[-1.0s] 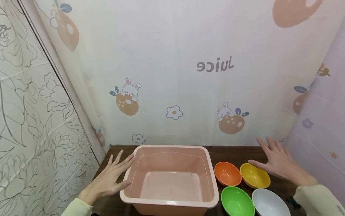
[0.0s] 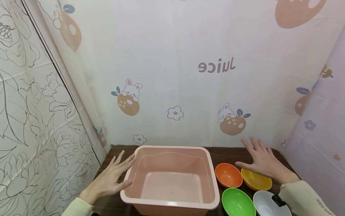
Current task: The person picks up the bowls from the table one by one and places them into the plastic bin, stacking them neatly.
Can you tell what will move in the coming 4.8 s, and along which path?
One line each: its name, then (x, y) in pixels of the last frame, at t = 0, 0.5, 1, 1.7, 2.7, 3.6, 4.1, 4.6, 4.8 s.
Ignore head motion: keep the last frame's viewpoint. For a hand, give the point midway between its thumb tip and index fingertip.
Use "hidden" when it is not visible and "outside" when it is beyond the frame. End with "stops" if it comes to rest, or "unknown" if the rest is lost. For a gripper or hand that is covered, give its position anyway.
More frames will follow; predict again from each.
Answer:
orange bowl: (229, 176) (229, 176) (229, 176) (229, 176) (229, 176) (228, 175) (227, 174) (227, 170) (228, 167)
right hand: (246, 152) (236, 157) (229, 163) (225, 170) (224, 176) (223, 179) (222, 178) (223, 173) (223, 171)

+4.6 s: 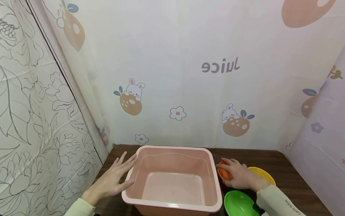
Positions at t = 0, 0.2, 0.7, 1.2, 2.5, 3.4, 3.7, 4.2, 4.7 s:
orange bowl: (230, 172) (231, 169) (233, 161) (233, 149) (215, 141) (202, 142) (199, 143) (191, 145) (183, 149)
right hand: (225, 175) (226, 173) (228, 164) (227, 151) (211, 145) (198, 146) (193, 148) (186, 151) (178, 155)

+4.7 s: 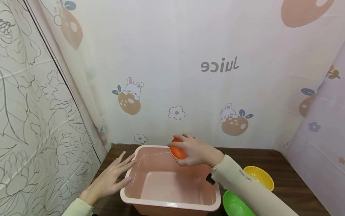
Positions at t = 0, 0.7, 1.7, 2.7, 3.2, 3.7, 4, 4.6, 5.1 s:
orange bowl: (182, 149) (167, 157) (161, 167) (158, 172) (158, 175) (159, 178) stops
right hand: (177, 154) (162, 164) (156, 175) (152, 181) (153, 183) (154, 188) stops

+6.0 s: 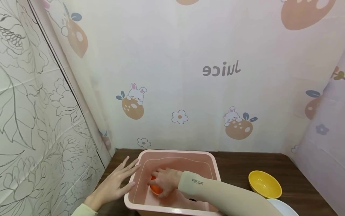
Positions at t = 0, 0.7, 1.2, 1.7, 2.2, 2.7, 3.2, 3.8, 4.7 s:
right hand: (157, 194) (156, 185) (156, 175) (163, 162) (182, 155) (203, 144) (228, 141) (247, 149) (254, 161)

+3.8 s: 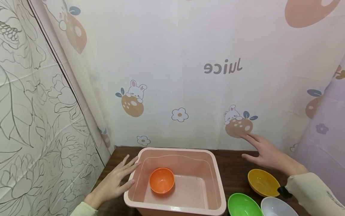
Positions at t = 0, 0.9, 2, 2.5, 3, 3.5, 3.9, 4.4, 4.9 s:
right hand: (247, 147) (254, 160) (251, 172) (253, 177) stops

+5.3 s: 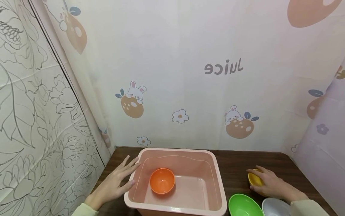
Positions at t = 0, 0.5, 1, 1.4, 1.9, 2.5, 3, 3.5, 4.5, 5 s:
yellow bowl: (264, 182) (264, 182) (264, 179) (263, 174) (261, 168) (262, 166) (262, 165) (261, 163) (256, 156) (250, 152)
right hand: (255, 179) (256, 178) (256, 177) (255, 174) (253, 168) (254, 165) (254, 164) (254, 164) (249, 157) (242, 155)

